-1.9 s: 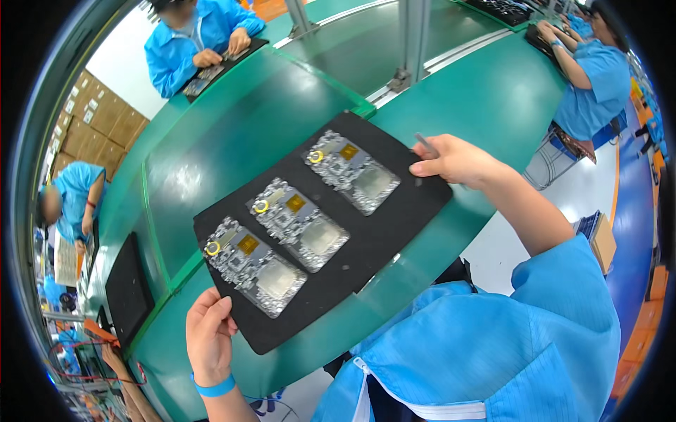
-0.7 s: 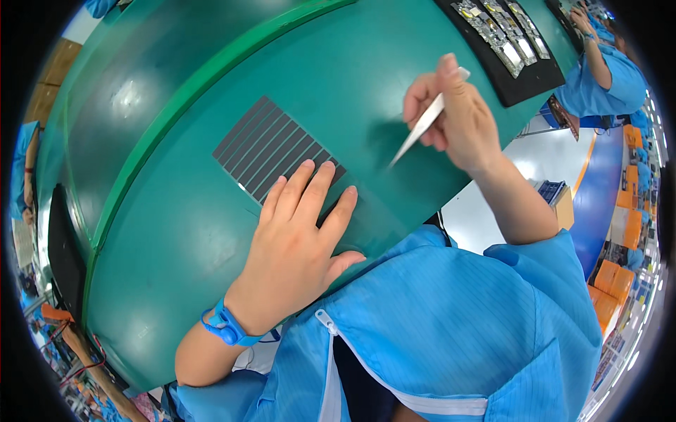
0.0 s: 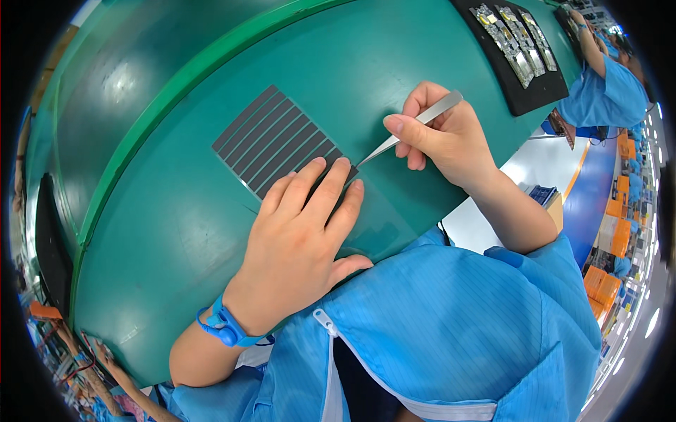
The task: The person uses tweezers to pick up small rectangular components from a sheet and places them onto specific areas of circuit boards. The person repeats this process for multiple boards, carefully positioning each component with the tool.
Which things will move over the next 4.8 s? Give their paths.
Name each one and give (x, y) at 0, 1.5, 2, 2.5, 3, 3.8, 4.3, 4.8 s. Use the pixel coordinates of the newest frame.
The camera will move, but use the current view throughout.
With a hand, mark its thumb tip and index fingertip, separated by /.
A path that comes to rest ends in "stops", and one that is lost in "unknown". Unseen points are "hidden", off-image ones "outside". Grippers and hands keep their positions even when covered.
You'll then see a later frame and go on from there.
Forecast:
black foam tray with three circuit boards: (77, 50) (77, 50) (77, 50) (77, 50) (77, 50) (168, 89) (226, 117) (226, 117)
metal tweezers: (414, 126) (412, 125) (409, 120) (412, 105) outside outside (375, 40) (363, 49)
small dark rectangular pad: (353, 171) (353, 171) (353, 172) (360, 152) outside outside (305, 89) (302, 99)
left hand: (361, 263)/(356, 189) (362, 264)/(356, 191) (361, 263)/(359, 189) (364, 268)/(362, 193) (130, 148)/(126, 124) (216, 168)/(217, 134) (325, 157)/(320, 126) (321, 159)/(317, 125)
right hand: (390, 122)/(406, 126) (393, 123)/(402, 125) (396, 113)/(398, 117) (412, 83)/(409, 88) outside outside (370, 21)/(365, 27) (356, 31)/(357, 34)

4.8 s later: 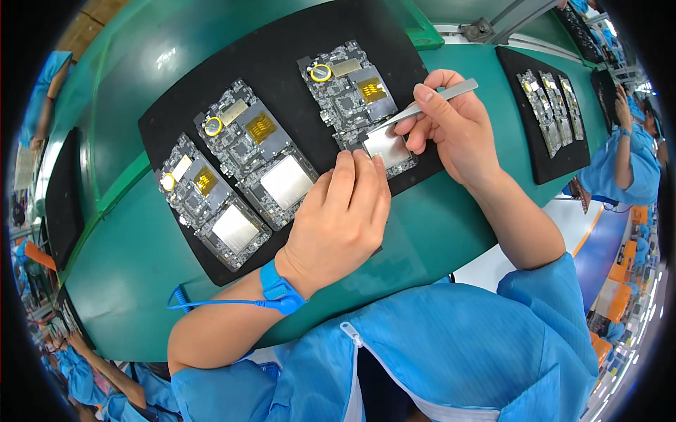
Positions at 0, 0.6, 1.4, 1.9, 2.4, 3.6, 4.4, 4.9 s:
metal tweezers: (425, 104) (425, 105) (429, 121) (438, 142) (463, 175) (443, 216) (323, 138) (321, 138)
small dark rectangular pad: hidden hidden hidden hidden hidden (380, 243) (275, 175) (273, 175)
left hand: (368, 196)/(371, 165) (368, 187)/(371, 168) (363, 194)/(373, 163) (363, 197)/(376, 162) (376, 261)/(382, 231) (359, 288)/(359, 275) (299, 247)/(295, 203) (298, 245)/(296, 202)
right hand: (424, 88)/(422, 88) (422, 89)/(420, 89) (418, 115)/(424, 101) (419, 137)/(432, 121) (464, 155)/(463, 148) (446, 204)/(449, 191) (315, 124)/(323, 111) (313, 125)/(322, 109)

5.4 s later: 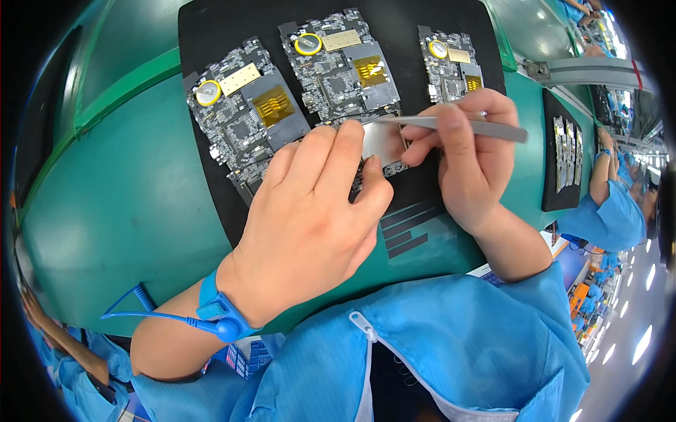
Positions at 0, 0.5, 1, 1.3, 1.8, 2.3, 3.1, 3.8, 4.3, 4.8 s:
metal tweezers: (448, 123) (437, 143) (496, 167) (483, 226) (480, 227) (456, 159) (346, 132) (350, 146) (340, 186) (453, 157)
small dark rectangular pad: hidden hidden (420, 237) (420, 237) (418, 236) (366, 189) (269, 173) (261, 175) (255, 178) (259, 170)
left hand: (351, 217)/(374, 169) (348, 217)/(369, 166) (369, 251)/(399, 227) (384, 277)/(396, 254) (387, 279)/(397, 255) (317, 258)/(307, 206) (291, 245)/(292, 203) (283, 232)/(288, 208) (292, 243)/(288, 202) (302, 257)/(317, 221)
right hand: (454, 113)/(458, 100) (417, 142)/(431, 125) (515, 153)/(511, 140) (484, 219)/(488, 209) (482, 217)/(485, 209) (478, 139)/(471, 124) (347, 108)/(356, 97) (339, 142)/(352, 117) (322, 193)/(331, 188) (475, 136)/(474, 121)

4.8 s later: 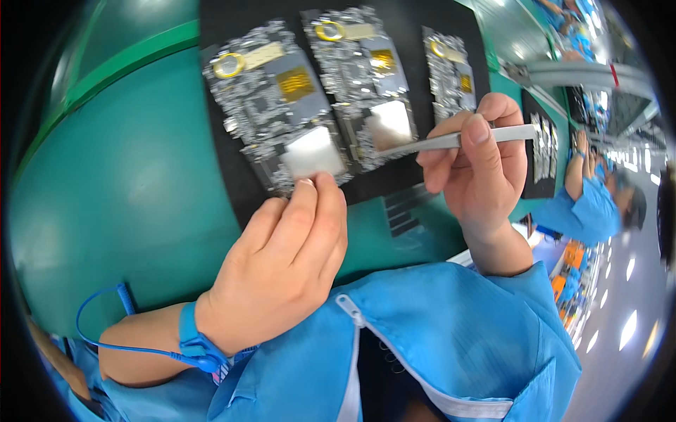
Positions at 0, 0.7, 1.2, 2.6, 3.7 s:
black foam tray with three circuit boards: (351, 95) (351, 95) (370, 84) (544, 152) (544, 152)
metal tweezers: (459, 139) (488, 193) (501, 118) (518, 191) (462, 208)
left hand: (314, 237)/(331, 199) (398, 246)/(415, 213) (181, 91)/(194, 92) (367, 211)/(377, 173) (376, 263)/(400, 232)
right hand: (480, 122)/(476, 111) (498, 188)/(495, 178) (484, 119)/(491, 117) (555, 177)/(540, 171) (469, 203)/(462, 199)

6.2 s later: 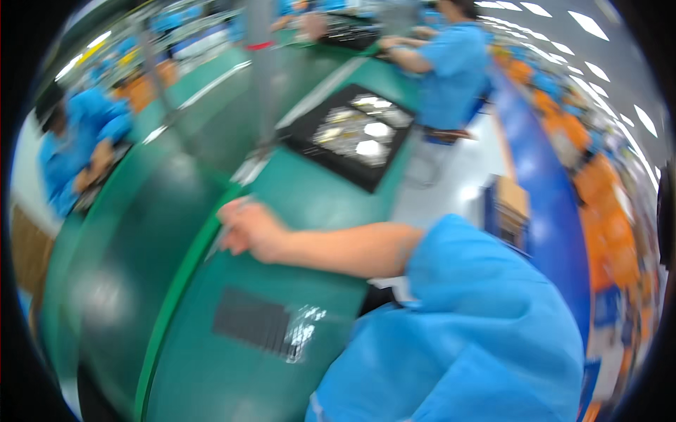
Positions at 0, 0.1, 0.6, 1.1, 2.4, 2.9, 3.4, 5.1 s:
metal tweezers: (220, 234) (241, 213) (233, 218) (243, 218) (248, 229) (248, 231) stops
right hand: (224, 208)/(220, 214) (236, 192)/(231, 199) (234, 200)/(229, 212) (238, 207)/(240, 210) (242, 218)/(246, 220) (241, 220)/(246, 221) stops

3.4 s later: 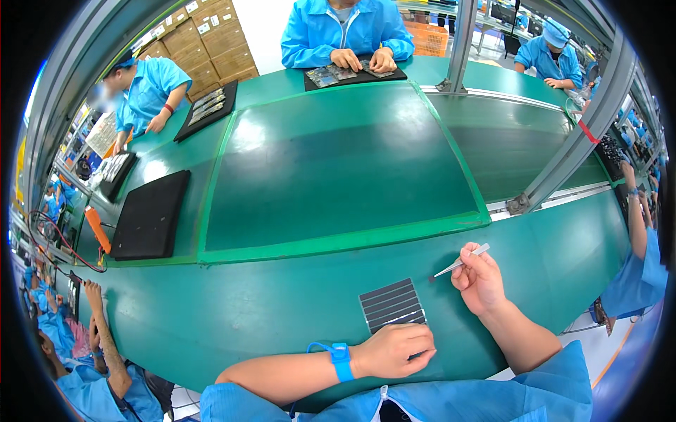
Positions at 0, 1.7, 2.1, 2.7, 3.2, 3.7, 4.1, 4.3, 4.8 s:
black foam tray with three circuit boards: (354, 75) (354, 75) (354, 75) (354, 75) (354, 75) (369, 150) (366, 148) (375, 202) (357, 273)
metal tweezers: (463, 261) (461, 262) (461, 261) (461, 260) (487, 241) (481, 241) (480, 240) (493, 237) (450, 253)
small dark rectangular pad: (431, 280) (430, 283) (430, 281) (430, 279) (457, 248) (448, 251) (446, 249) (460, 244) (407, 270)

